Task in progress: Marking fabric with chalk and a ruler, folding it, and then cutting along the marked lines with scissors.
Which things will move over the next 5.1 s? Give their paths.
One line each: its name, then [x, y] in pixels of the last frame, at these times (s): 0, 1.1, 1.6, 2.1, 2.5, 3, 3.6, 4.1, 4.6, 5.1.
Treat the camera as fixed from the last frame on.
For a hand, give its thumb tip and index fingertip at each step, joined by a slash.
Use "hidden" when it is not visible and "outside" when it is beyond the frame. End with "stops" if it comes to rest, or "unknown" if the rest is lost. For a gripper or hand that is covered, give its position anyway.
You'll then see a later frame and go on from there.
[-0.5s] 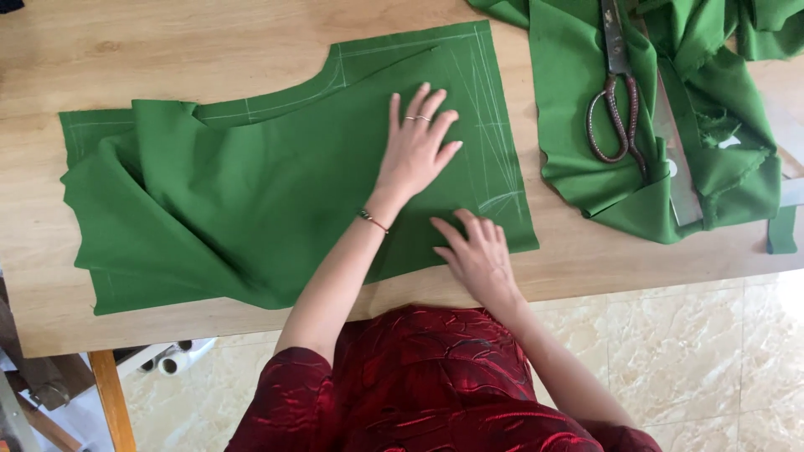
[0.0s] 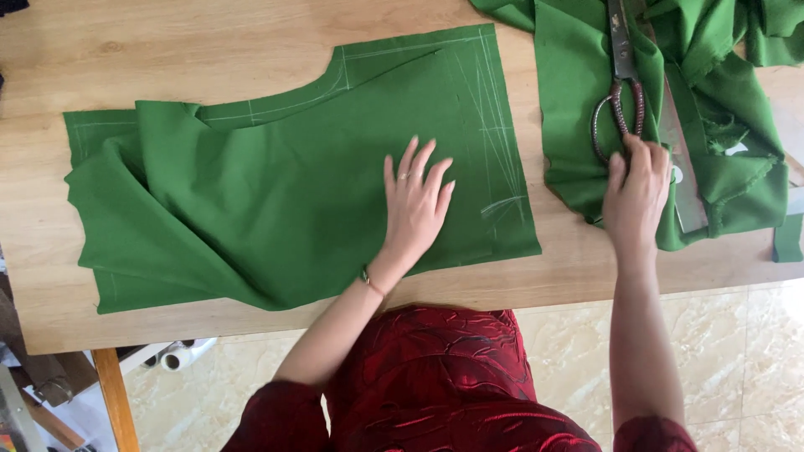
large tailor's scissors: [623, 78] [522, 262] [512, 270] [504, 264] [500, 263] [479, 240] [479, 237] [475, 223] [474, 213] [473, 210]
left hand: [453, 182]/[449, 162] [467, 251]/[469, 236] [483, 213]/[462, 188] [459, 193]/[455, 201] [456, 194]/[454, 199] [457, 195]/[453, 196] stops
right hand: [618, 159]/[627, 139] [546, 294]/[508, 272] [531, 306]/[501, 269] [521, 301]/[493, 268] [517, 299]/[485, 284] [489, 275]/[482, 247] [487, 268]/[477, 246] [490, 250]/[473, 233] [484, 243]/[470, 228] [486, 238]/[470, 231]

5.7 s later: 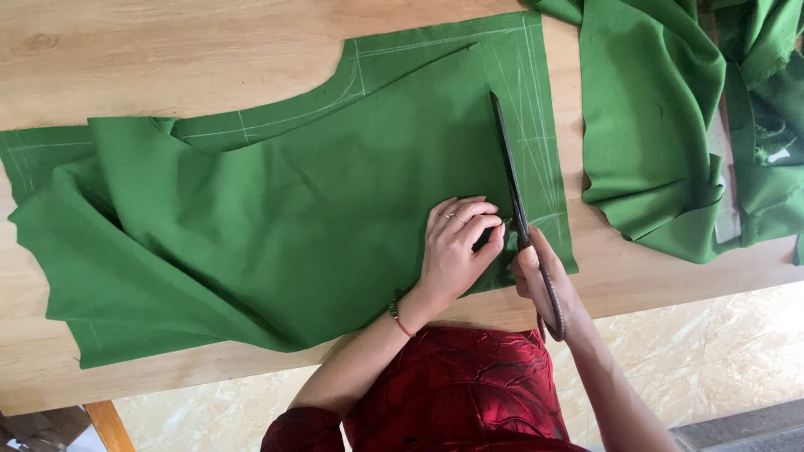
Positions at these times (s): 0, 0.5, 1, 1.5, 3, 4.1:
large tailor's scissors: [520, 218] [520, 208] [519, 197] [515, 174] [515, 177] [513, 165]
left hand: [501, 224]/[499, 225] [500, 223]/[498, 224] [501, 221]/[498, 223] [502, 220]/[498, 223] [465, 92]/[457, 70] [465, 92]/[457, 69]
right hand: [528, 247]/[504, 233] [527, 234]/[506, 222] [524, 224]/[505, 220] [517, 201]/[504, 197] [513, 204]/[509, 213] [509, 190]/[510, 204]

